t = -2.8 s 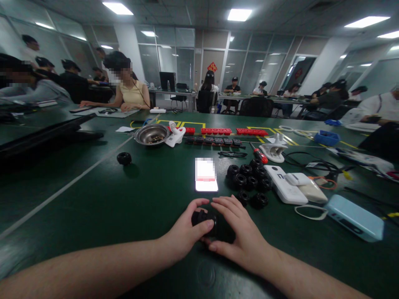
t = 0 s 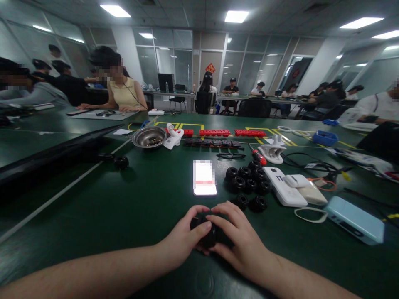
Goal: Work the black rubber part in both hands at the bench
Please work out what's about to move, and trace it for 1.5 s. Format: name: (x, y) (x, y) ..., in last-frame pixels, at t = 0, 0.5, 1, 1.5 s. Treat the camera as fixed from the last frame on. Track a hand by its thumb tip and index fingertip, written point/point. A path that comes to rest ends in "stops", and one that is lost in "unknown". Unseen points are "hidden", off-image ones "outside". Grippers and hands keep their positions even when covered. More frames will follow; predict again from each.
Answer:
black rubber wheel-shaped part: (204, 231) (203, 231) (203, 230) (214, 241)
left hand: (212, 220)/(208, 213) (212, 222)/(208, 210) (209, 222)/(208, 209) (217, 265)/(215, 215)
right hand: (212, 242)/(207, 219) (214, 243)/(209, 219) (213, 246)/(206, 219) (214, 257)/(202, 225)

